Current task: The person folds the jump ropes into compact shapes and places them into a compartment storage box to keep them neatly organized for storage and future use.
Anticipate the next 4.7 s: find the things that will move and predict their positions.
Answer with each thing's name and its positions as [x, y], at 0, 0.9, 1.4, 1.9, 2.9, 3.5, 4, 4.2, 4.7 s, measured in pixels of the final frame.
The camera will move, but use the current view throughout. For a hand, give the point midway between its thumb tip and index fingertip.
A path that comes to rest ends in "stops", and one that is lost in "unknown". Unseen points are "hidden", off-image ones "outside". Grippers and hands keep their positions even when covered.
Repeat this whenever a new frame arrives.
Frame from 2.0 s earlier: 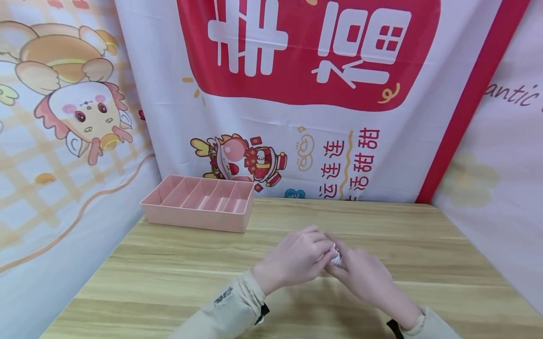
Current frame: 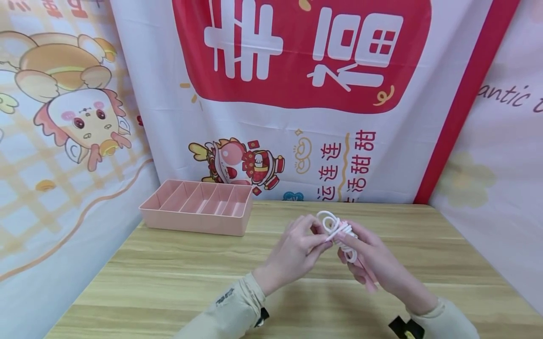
pink and white jump rope: [346, 240] [354, 240] [358, 233] [366, 229] [361, 232] [353, 247] [351, 258] [355, 254] [339, 280]
left hand: [328, 244] [332, 248] [321, 249] [322, 251] [319, 249] [318, 244] [309, 245] stops
right hand: [331, 232] [336, 231] [345, 225] [353, 218] [347, 226] [335, 250] [335, 265] [338, 263] [326, 292]

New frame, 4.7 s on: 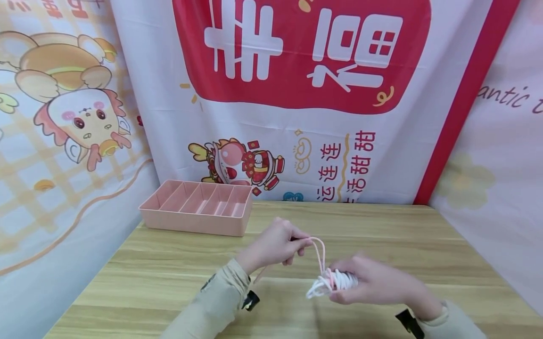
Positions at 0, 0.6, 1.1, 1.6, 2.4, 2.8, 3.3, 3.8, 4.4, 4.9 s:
pink and white jump rope: [340, 281] [331, 268] [346, 245] [356, 240] [357, 242] [359, 241] [359, 236] [355, 242] [351, 253] [355, 246]
left hand: [309, 246] [322, 249] [334, 249] [333, 243] [337, 249] [335, 247] [324, 247] [311, 233] [310, 223] [316, 239]
right hand: [327, 293] [318, 276] [325, 248] [334, 238] [341, 242] [342, 239] [344, 233] [338, 241] [334, 253] [338, 245]

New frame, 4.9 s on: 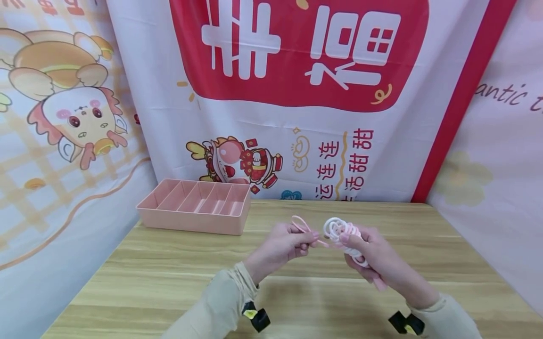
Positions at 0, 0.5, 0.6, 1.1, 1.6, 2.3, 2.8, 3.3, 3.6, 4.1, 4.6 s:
pink and white jump rope: [353, 242] [350, 243] [349, 243] [347, 247] [348, 247] [346, 252] [346, 254] [346, 251] [347, 250] [354, 238] [351, 239]
left hand: [314, 236] [317, 243] [317, 241] [311, 238] [315, 239] [319, 241] [320, 243] [323, 244] [318, 230] [313, 244] [319, 245]
right hand: [335, 241] [333, 243] [332, 243] [332, 247] [333, 246] [329, 249] [326, 249] [329, 250] [329, 248] [335, 233] [331, 237]

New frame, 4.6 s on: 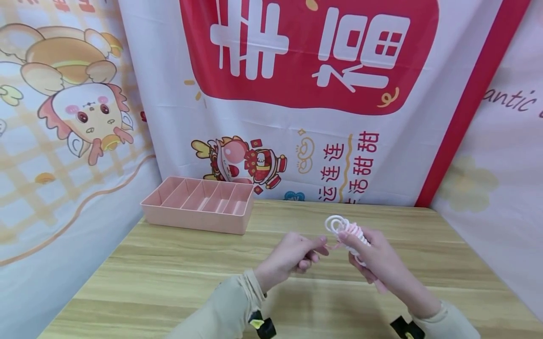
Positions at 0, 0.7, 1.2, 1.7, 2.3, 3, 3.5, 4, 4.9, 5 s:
pink and white jump rope: [356, 241] [352, 241] [355, 242] [346, 247] [350, 249] [349, 248] [351, 246] [360, 238] [372, 231] [375, 229]
left hand: [323, 246] [307, 223] [312, 229] [303, 244] [316, 235] [323, 248] [304, 216] [295, 213] [322, 249] [325, 255]
right hand: [336, 239] [332, 240] [335, 239] [326, 247] [331, 246] [329, 247] [333, 244] [344, 232] [358, 220] [361, 219]

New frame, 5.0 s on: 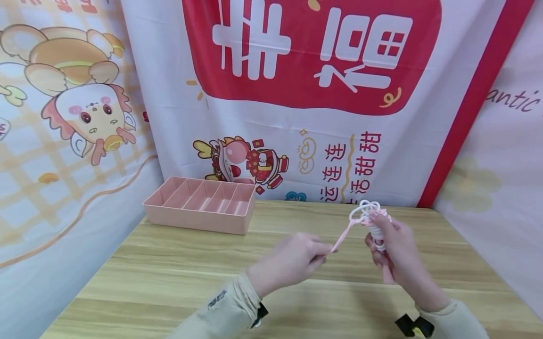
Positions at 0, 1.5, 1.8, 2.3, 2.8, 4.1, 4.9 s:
pink and white jump rope: [377, 230] [337, 233] [336, 231] [345, 224] stops
left hand: [327, 256] [304, 209] [295, 196] [300, 197] [336, 251] [338, 255] [341, 255]
right hand: [363, 220] [330, 231] [330, 230] [340, 225] stops

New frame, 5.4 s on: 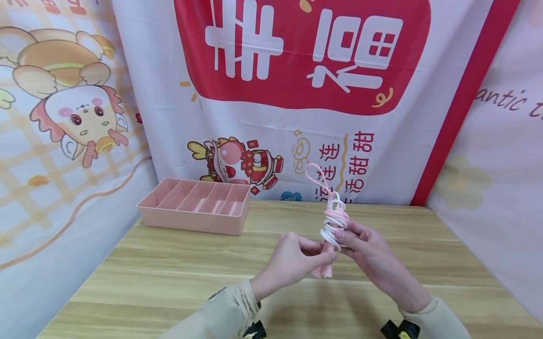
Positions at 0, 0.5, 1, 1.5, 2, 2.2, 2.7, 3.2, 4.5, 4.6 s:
pink and white jump rope: [334, 227] [301, 223] [243, 203] [234, 195] [236, 195] [236, 195] [235, 206] stops
left hand: [330, 255] [295, 245] [239, 213] [227, 196] [229, 193] [230, 193] [227, 206] [231, 211] stops
right hand: [329, 228] [323, 235] [326, 235] [328, 237] [330, 237] [330, 238] [330, 241] stops

